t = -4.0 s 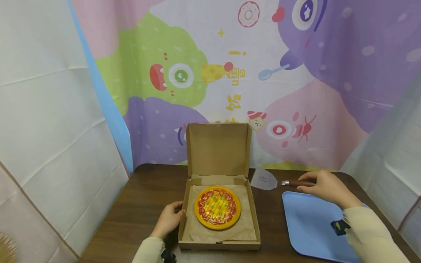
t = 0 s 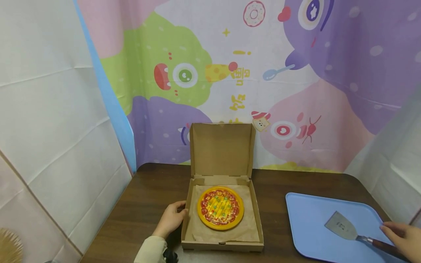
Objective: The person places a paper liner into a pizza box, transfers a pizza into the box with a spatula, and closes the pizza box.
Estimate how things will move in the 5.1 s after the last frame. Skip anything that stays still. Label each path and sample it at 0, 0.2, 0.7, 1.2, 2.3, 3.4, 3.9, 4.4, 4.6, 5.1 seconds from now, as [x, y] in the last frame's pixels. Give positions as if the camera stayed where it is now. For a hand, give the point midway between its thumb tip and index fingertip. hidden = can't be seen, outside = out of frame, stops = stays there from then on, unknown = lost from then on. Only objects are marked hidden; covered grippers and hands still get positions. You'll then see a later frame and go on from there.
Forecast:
cardboard pizza box: [222, 180] [222, 180] [222, 180] [222, 180] [222, 180] [222, 182] [222, 183] [223, 182] [223, 186] [223, 199]
left hand: [187, 202] [187, 201] [186, 188] [188, 170] [193, 167] [191, 173] [189, 177] [186, 182] [188, 183] [188, 186]
right hand: [370, 218] [353, 206] [304, 175] [262, 163] [246, 166] [249, 175] [250, 180] [250, 185] [251, 186] [251, 189]

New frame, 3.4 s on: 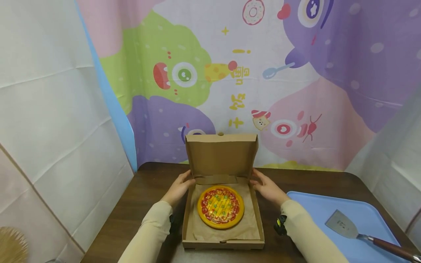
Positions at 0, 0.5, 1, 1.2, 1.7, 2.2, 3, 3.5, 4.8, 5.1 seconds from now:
cardboard pizza box: [222, 181] [223, 182] [223, 181] [224, 185] [223, 198] [223, 205] [223, 208] stops
left hand: [192, 173] [189, 176] [187, 181] [188, 182] [188, 185] [188, 191] [185, 195] [187, 203] [190, 211] [190, 212]
right hand: [249, 174] [250, 179] [250, 184] [251, 185] [251, 188] [251, 191] [253, 195] [253, 205] [251, 216] [250, 217]

